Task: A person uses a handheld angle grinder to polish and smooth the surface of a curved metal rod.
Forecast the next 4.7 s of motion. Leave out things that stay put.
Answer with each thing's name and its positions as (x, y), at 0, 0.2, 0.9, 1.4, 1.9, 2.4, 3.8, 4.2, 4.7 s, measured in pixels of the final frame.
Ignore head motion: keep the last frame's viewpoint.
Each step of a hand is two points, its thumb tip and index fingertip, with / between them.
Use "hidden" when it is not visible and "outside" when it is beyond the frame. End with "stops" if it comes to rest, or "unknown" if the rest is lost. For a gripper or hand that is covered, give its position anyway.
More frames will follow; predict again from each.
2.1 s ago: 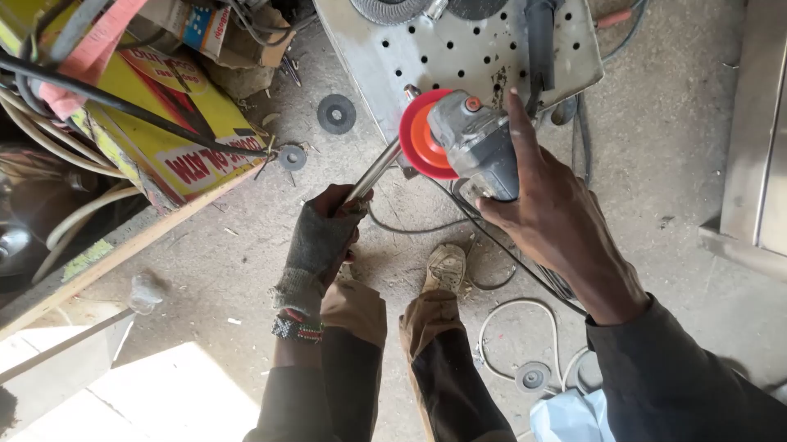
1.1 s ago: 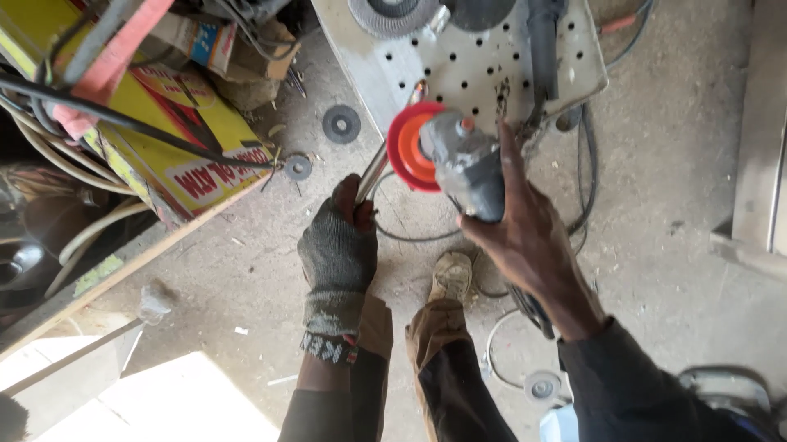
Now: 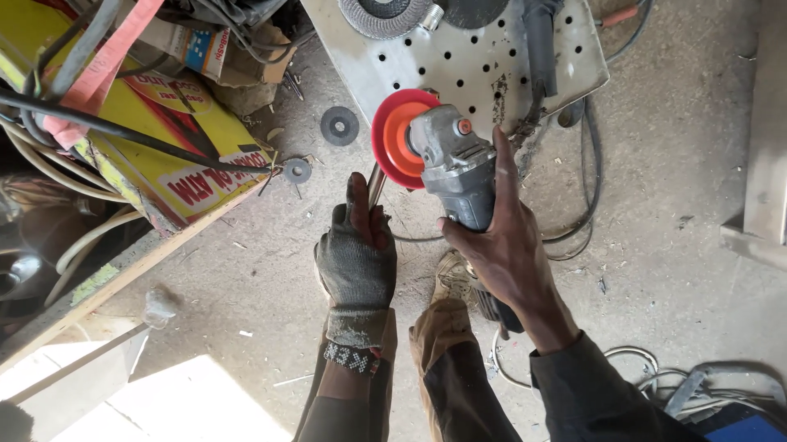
angle grinder with red disc: (465, 190) (460, 198) (465, 198) (467, 199) (459, 196) (467, 185) (456, 182) (448, 191) (453, 196)
left hand: (376, 212)/(356, 176) (379, 213)/(356, 178) (379, 212)/(359, 177) (380, 211)/(361, 178) (370, 209)/(360, 179) (357, 207)/(368, 181) (368, 202)/(351, 168) (377, 210)/(353, 171) (379, 210)/(359, 175)
right hand: (440, 222)/(500, 130) (439, 227)/(494, 140) (442, 227)/(506, 144) (445, 223)/(505, 142) (438, 222)/(496, 138) (444, 212)/(500, 128) (432, 216)/(489, 121) (424, 225)/(485, 137) (420, 217)/(492, 132)

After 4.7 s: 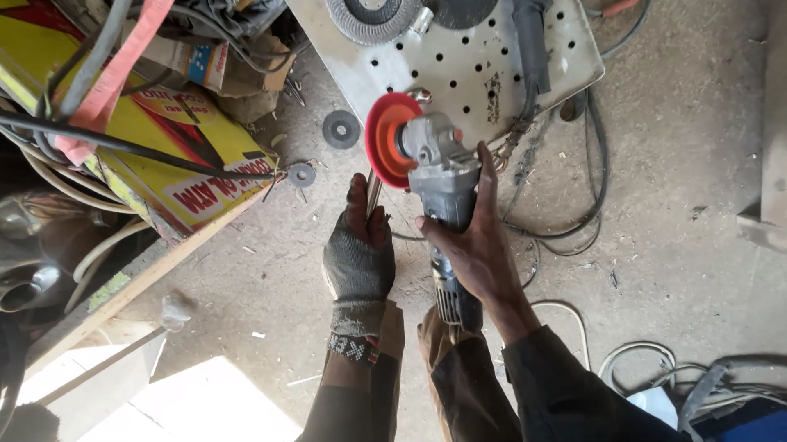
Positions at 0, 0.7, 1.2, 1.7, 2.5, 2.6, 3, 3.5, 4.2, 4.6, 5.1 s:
angle grinder with red disc: (445, 196) (448, 201) (530, 173) (456, 149) (449, 160) (449, 160) (448, 161) (442, 161) (452, 151) (462, 148) (470, 151)
curved metal rod: (374, 183) (376, 181) (384, 160) (386, 172) (375, 167) (377, 166) (373, 166) (374, 165) (374, 165) (370, 164) (367, 162)
left hand: (377, 212)/(356, 178) (377, 212)/(357, 179) (369, 219)/(368, 203) (384, 227)/(388, 223) (380, 228)/(377, 224) (383, 229)/(380, 224) (386, 227)/(366, 213) (387, 227)/(363, 209) (387, 228)/(364, 208) (381, 224)/(373, 216) (375, 225)/(377, 230)
right hand: (413, 218)/(481, 132) (412, 227)/(485, 152) (500, 210)/(546, 138) (444, 193)/(475, 87) (444, 201)/(473, 102) (446, 202)/(476, 103) (448, 200)/(472, 104) (445, 201)/(460, 108) (448, 192)/(479, 92) (457, 188)/(492, 87) (454, 190)/(504, 89)

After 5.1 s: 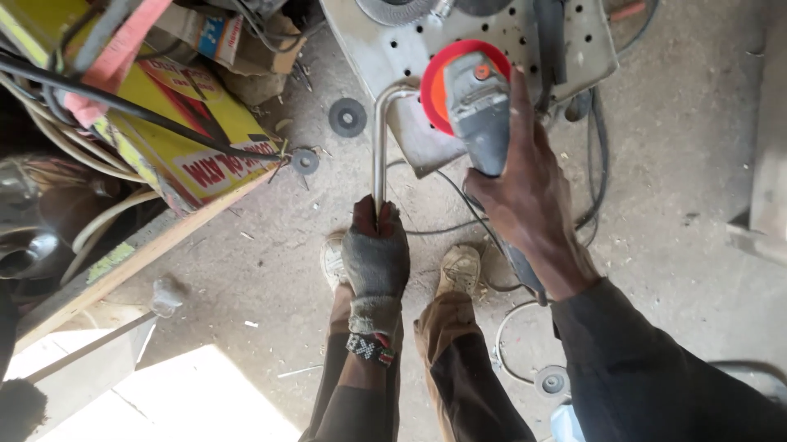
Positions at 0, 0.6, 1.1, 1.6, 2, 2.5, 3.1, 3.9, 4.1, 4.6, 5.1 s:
angle grinder with red disc: (487, 135) (461, 130) (436, 135) (440, 123) (446, 108) (465, 98) (495, 99) (481, 133) (482, 119) (470, 140) (482, 146)
curved metal rod: (379, 145) (381, 149) (379, 154) (377, 153) (374, 153) (375, 148) (379, 148) (398, 156) (404, 150) (405, 163) (383, 150)
left hand: (384, 209)/(384, 214) (387, 211)/(364, 192) (386, 210)/(359, 191) (382, 212)/(354, 189) (379, 210)/(349, 189) (380, 209)/(350, 186) (361, 211)/(335, 179) (380, 207)/(376, 200) (380, 205)/(377, 199) (379, 209)/(371, 201) (358, 197)/(338, 178)
right hand: (468, 175)/(526, 72) (446, 175)/(493, 67) (444, 169)/(457, 75) (443, 163)/(462, 56) (449, 150)/(462, 32) (461, 144)/(486, 15) (474, 145)/(526, 10) (466, 176)/(498, 65) (475, 159)/(509, 48) (479, 182)/(485, 84) (494, 185)/(496, 87)

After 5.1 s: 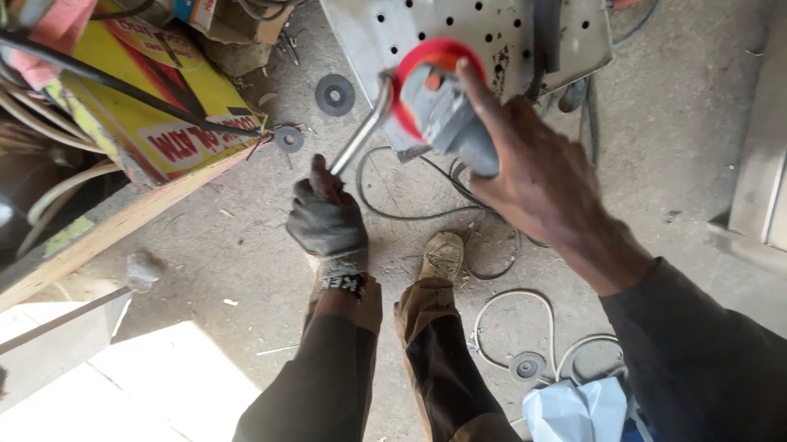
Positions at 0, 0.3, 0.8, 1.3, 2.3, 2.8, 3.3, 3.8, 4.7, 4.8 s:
angle grinder with red disc: (462, 133) (495, 102) (459, 91) (466, 88) (448, 120) (436, 122) (415, 147) (485, 120) (459, 99) (460, 102)
curved metal rod: (364, 131) (376, 141) (376, 144) (377, 139) (371, 146) (380, 153) (375, 165) (369, 135) stops
left hand: (337, 179)/(315, 158) (333, 182)/(324, 180) (347, 185)/(330, 192) (345, 180)/(337, 182) (372, 191)/(372, 185) (388, 194)/(380, 191) (370, 189)/(374, 192) (378, 198)/(387, 192) (365, 188)/(359, 188) (366, 186)/(357, 188)
right hand: (474, 175)/(479, 70) (484, 144)/(522, 18) (456, 139)/(464, 12) (455, 132)/outside (442, 163)/(472, 41) (431, 163)/(463, 45) (430, 180)/(435, 91) (467, 160)/(532, 44) (445, 151)/(494, 27) (446, 152)/(495, 25)

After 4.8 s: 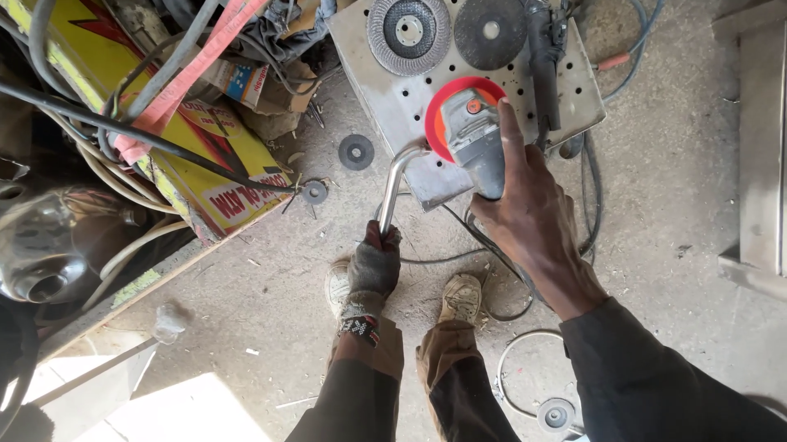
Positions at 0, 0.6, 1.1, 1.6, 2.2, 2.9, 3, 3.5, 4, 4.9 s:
angle grinder with red disc: (483, 160) (471, 170) (470, 170) (476, 165) (468, 177) (465, 176) (481, 167) (473, 159) (475, 161) (478, 174)
left hand: (394, 232)/(386, 233) (394, 231)/(384, 232) (394, 231)/(384, 233) (405, 236)/(394, 242) (416, 242)/(409, 252) (418, 242)/(409, 254) (413, 241)/(405, 250) (397, 229)/(383, 228) (390, 222)/(380, 217) (373, 227)/(362, 203)
right hand: (472, 200)/(509, 101) (469, 212)/(492, 112) (468, 211)/(486, 112) (470, 213)/(498, 110) (472, 221)/(487, 128) (471, 218)/(488, 121) (478, 210)/(501, 113) (465, 203)/(492, 104) (473, 204)/(494, 101) (477, 213)/(498, 125)

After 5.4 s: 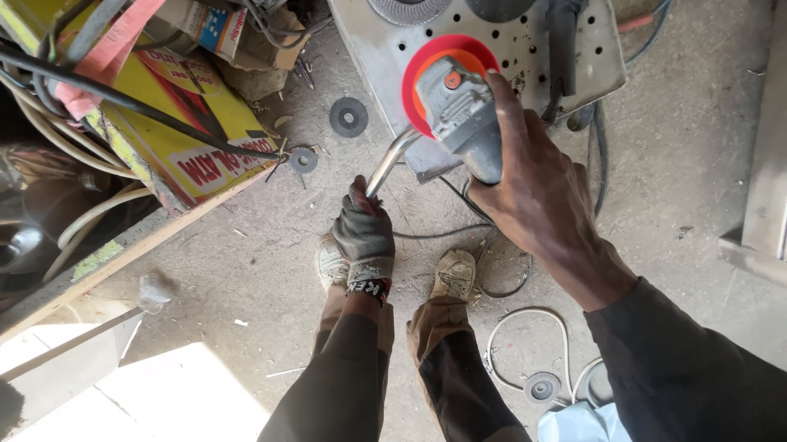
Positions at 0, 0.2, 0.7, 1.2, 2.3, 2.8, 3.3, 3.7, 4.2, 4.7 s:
angle grinder with red disc: (475, 139) (481, 137) (489, 147) (502, 170) (496, 137) (492, 139) (504, 140) (498, 147) (526, 153) (495, 192)
curved metal rod: (389, 160) (391, 160) (391, 162) (390, 154) (397, 163) (394, 165) (393, 161) (390, 162) (412, 171) (390, 183)
left hand: (371, 201)/(359, 178) (372, 201)/(360, 178) (375, 203)/(366, 183) (372, 199)/(352, 175) (400, 222)/(411, 212) (403, 218)/(415, 213) (408, 214)/(418, 212) (408, 212)/(419, 213) (397, 223)/(392, 201) (365, 223)/(363, 220)
right hand: (475, 182)/(503, 76) (474, 182)/(507, 72) (482, 192)/(521, 86) (494, 208)/(527, 107) (487, 181)/(527, 73) (489, 182)/(525, 69) (490, 186)/(536, 80) (489, 194)/(533, 86) (504, 197)/(567, 87) (475, 232)/(524, 122)

